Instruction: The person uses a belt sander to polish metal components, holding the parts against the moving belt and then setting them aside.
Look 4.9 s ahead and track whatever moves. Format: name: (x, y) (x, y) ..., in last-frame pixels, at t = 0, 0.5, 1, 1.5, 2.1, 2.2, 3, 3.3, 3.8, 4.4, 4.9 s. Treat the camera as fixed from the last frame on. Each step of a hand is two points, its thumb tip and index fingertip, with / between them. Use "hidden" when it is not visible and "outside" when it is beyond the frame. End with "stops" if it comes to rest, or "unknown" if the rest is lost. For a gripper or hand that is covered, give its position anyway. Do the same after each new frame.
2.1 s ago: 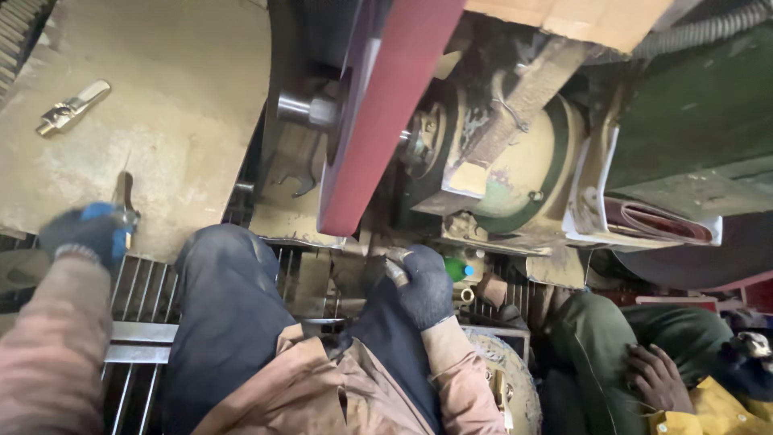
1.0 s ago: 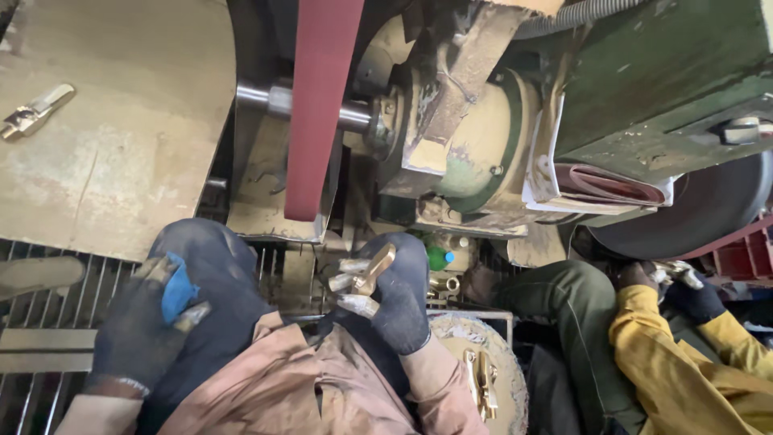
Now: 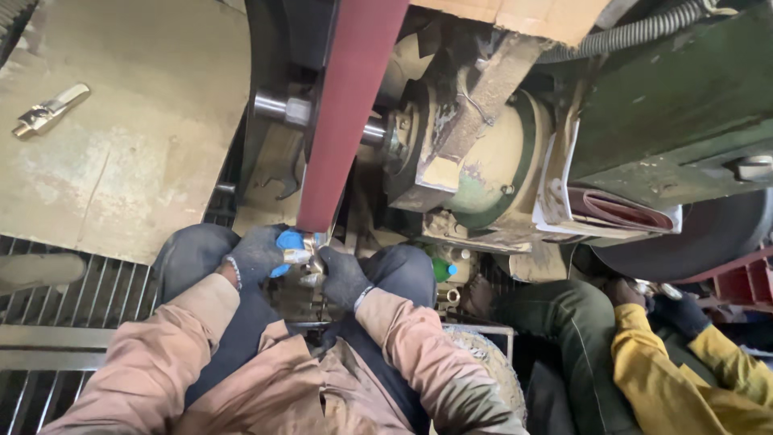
curved brass faucet spout: (313, 255) (312, 265) (321, 258) (322, 253) (329, 240) (326, 239) (312, 237) (312, 238) (316, 246) (302, 236) (306, 236)
left hand: (308, 257)/(300, 240) (308, 248)/(310, 248) (305, 243)/(310, 247) (307, 245)/(310, 246) (308, 247)/(313, 248) (307, 243)/(313, 245) (297, 244)/(302, 247) (295, 245)/(300, 241) (289, 247)/(295, 245) (277, 221)/(279, 218) (281, 220)/(285, 219)
right hand: (304, 281)/(315, 265) (305, 285)/(302, 273) (319, 257)/(310, 262) (323, 266)/(324, 265) (346, 246)/(342, 232) (345, 238)/(338, 234) (334, 231)/(327, 223) (334, 235)/(329, 222) (333, 253)/(329, 235) (315, 250)/(314, 244) (321, 246)/(317, 239)

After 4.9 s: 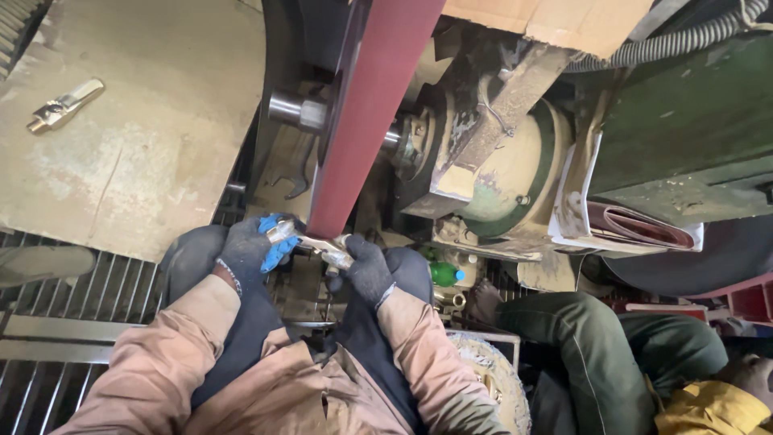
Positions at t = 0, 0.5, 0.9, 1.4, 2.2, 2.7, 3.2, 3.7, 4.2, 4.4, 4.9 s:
curved brass faucet spout: (315, 244) (315, 247) (310, 245) (310, 257) (473, 392) (469, 408) hidden hidden hidden hidden hidden
curved brass faucet spout: hidden hidden hidden hidden hidden hidden hidden (84, 142) (101, 122) (92, 118) (131, 209)
left hand: (291, 227)/(294, 226) (291, 229)/(292, 233) (286, 230)/(292, 223) (287, 247)/(297, 241) (305, 291)/(311, 276) (312, 294)/(314, 281) (309, 284)/(309, 271) (191, 218)/(193, 202) (106, 144)/(76, 132) (87, 134)/(77, 141) (124, 215)/(110, 218)
right hand: (329, 255)/(326, 248) (330, 257)/(324, 254) (324, 259)/(326, 249) (325, 279)/(323, 268) (465, 405)/(462, 405) outside (463, 350)/(467, 340) (375, 277)/(381, 263) (379, 262)/(386, 248) (379, 263)/(385, 247) (379, 270)/(387, 258)

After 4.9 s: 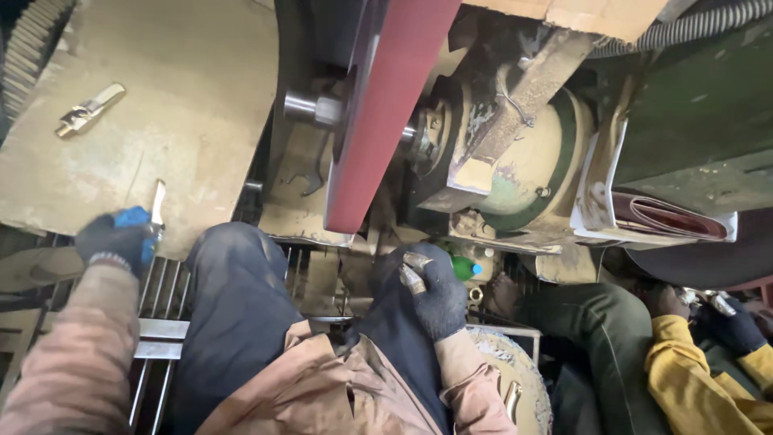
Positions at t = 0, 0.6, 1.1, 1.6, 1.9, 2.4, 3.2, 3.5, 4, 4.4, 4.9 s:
curved brass faucet spout: (157, 213) (296, 305) (412, 302) (347, 316) (343, 272) (340, 275) (349, 277) (355, 264) (358, 260) (361, 251) (359, 250)
left hand: (151, 219)/(137, 222) (256, 306)/(259, 292) (239, 319)/(212, 278) (332, 320)/(335, 284) (334, 275)/(331, 255) (336, 269)/(331, 255) (337, 256)/(342, 256) (339, 257)/(344, 250) (336, 254)/(345, 253) (338, 252)/(344, 253) (334, 258)/(338, 256)
right hand: (403, 270)/(411, 258) (335, 345)/(334, 299) (377, 328)/(376, 303) (340, 336)/(347, 312) (335, 296)/(343, 274) (328, 303)/(339, 285) (340, 292)/(340, 279) (350, 286)/(358, 274) (359, 272)/(357, 275) (373, 259)/(369, 247) (369, 258)/(371, 234)

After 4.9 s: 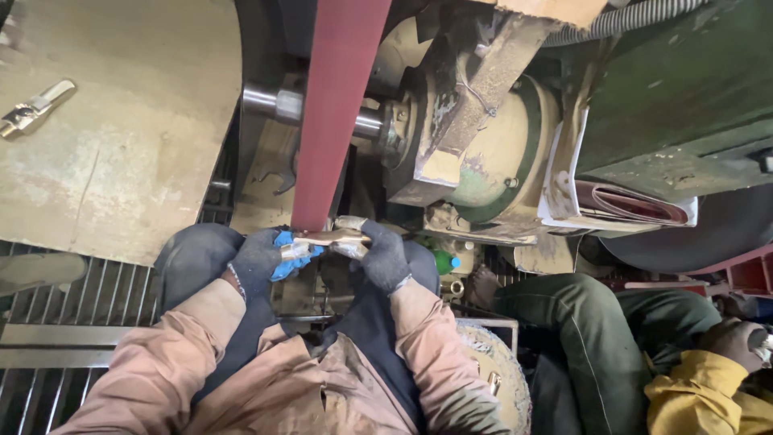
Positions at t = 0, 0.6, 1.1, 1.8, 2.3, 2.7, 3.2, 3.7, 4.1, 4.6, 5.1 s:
curved brass faucet spout: (326, 238) (318, 235) (317, 233) (314, 254) (301, 241) (305, 238) (307, 241) (300, 238) (301, 237) (308, 278) (326, 300)
left hand: (305, 249)/(310, 247) (298, 247)/(304, 243) (295, 247)/(302, 242) (291, 256)/(298, 248) (276, 232)/(279, 222) (279, 220)/(282, 229) (284, 214)/(284, 222) (276, 231)/(280, 221) (276, 219)/(280, 227) (283, 295)/(288, 264) (305, 323)/(304, 282)
right hand: (338, 247)/(341, 224) (333, 237)/(331, 217) (330, 238)/(327, 217) (331, 265)/(328, 245) (314, 258)/(315, 246) (316, 242)/(313, 247) (323, 244)/(315, 245) (314, 254)/(316, 242) (318, 246)/(312, 247) (328, 291)/(325, 263) (340, 306)/(338, 279)

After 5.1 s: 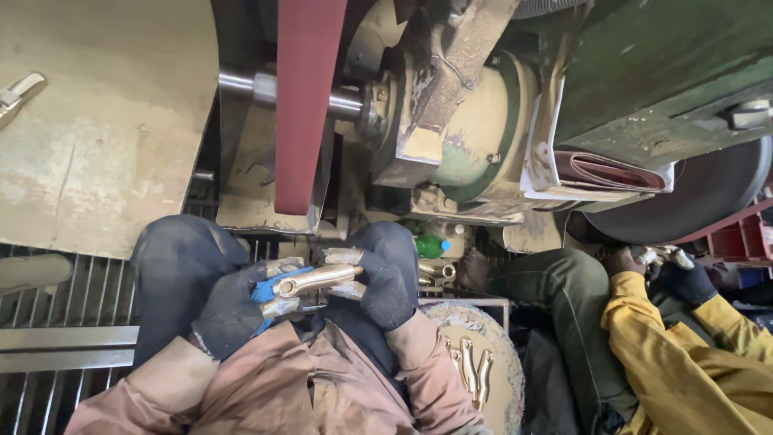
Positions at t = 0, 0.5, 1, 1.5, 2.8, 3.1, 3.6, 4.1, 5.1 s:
curved brass faucet spout: (316, 280) (320, 288) (457, 325) (488, 391) hidden hidden hidden hidden (493, 387)
curved brass faucet spout: (14, 99) (14, 99) (14, 99) (14, 99) (14, 99) outside outside (104, 177) (140, 236)
left hand: (296, 303)/(294, 264) (293, 303)/(300, 270) (292, 294)/(303, 270) (298, 295)/(306, 273) (74, 184)/(56, 171) (22, 128)/outside (31, 109)/(2, 108) (110, 186)/(89, 182) (133, 255)/(137, 231)
right hand: (331, 285)/(328, 259) (333, 308)/(330, 274) (466, 338)/(463, 329) (487, 411)/(496, 402) (355, 227)/(360, 218) (355, 220)/(361, 211) (349, 214)/(353, 206) (357, 223)/(361, 214) (349, 252)/(354, 228)

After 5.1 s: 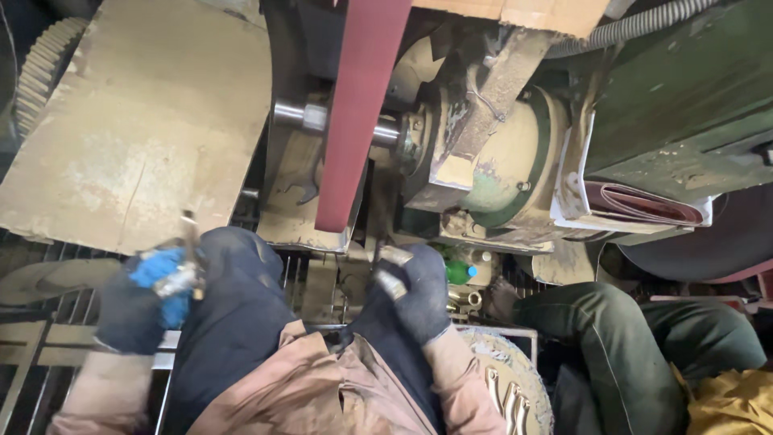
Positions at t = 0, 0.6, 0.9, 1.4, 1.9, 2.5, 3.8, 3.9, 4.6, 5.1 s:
curved brass faucet spout: (192, 255) (369, 296) (385, 283) (330, 293) (333, 254) (330, 271) (343, 253) (346, 249) (345, 239) (338, 237)
left hand: (184, 272)/(187, 250) (260, 296)/(232, 259) (226, 310)/(196, 274) (320, 301)/(320, 268) (326, 257)/(319, 245) (327, 258)/(330, 250) (325, 245)/(332, 249) (325, 246)/(334, 246) (327, 248)/(333, 248) (320, 244)/(325, 244)
right hand: (380, 275)/(386, 252) (346, 328)/(341, 294) (365, 313)/(358, 289) (324, 318)/(332, 296) (326, 274)/(335, 254) (323, 293)/(314, 282) (345, 261)/(341, 267) (351, 257)/(345, 258) (360, 241)/(357, 230) (353, 229)/(349, 226)

